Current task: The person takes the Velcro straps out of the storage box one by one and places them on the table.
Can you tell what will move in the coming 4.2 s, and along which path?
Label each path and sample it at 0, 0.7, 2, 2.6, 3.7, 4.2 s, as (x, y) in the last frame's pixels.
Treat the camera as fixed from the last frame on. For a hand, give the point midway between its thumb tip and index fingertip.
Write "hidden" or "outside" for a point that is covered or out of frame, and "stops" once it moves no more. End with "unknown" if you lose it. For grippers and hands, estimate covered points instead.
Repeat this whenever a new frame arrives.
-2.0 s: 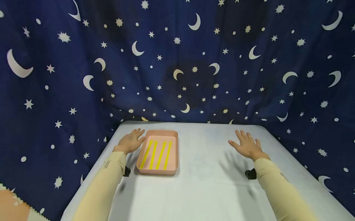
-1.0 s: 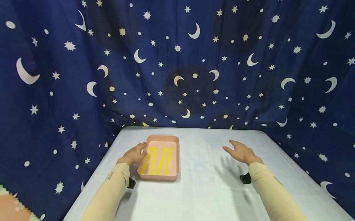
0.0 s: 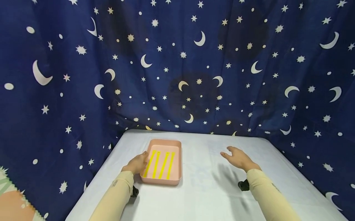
right hand: (230, 151) (226, 153) (214, 156) (207, 158) (194, 159) (189, 159)

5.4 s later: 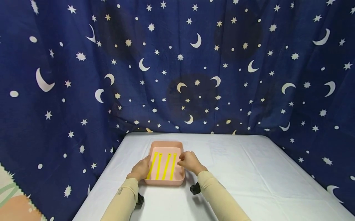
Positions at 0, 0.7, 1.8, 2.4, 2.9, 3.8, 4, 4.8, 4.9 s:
right hand: (184, 162) (183, 162) (181, 166) (180, 168) (179, 170) stops

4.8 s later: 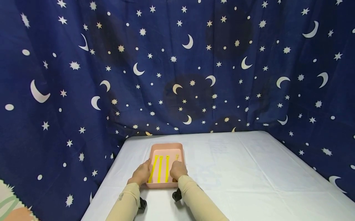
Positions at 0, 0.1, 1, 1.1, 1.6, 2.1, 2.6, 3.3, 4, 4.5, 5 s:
yellow Velcro strap: (174, 168) (174, 167) (173, 167) (173, 167) (173, 167) (173, 168) (174, 167) (178, 166) (181, 166) (183, 165) (187, 163)
right hand: (178, 172) (178, 172) (180, 168) (181, 168) (180, 168) (179, 168) (180, 167) (183, 165) (186, 165) (188, 165) (193, 164)

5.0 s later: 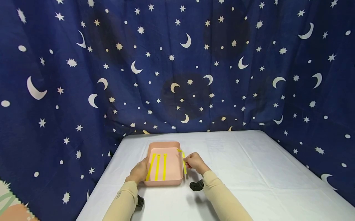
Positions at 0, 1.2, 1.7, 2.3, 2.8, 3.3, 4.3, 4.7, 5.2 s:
yellow Velcro strap: (184, 161) (191, 155) (194, 152) (196, 162) (194, 163) (191, 164) (190, 164) stops
right hand: (190, 163) (198, 160) (202, 159) (202, 162) (201, 166) (199, 169) stops

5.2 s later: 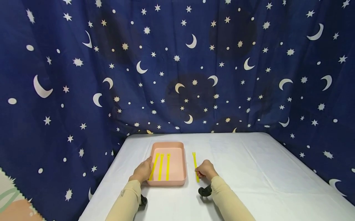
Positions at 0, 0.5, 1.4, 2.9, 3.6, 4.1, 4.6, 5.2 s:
yellow Velcro strap: (196, 167) (194, 167) (187, 163) stops
right hand: (202, 173) (202, 171) (199, 166) (187, 162) (183, 163) (180, 165) (178, 168) (177, 171)

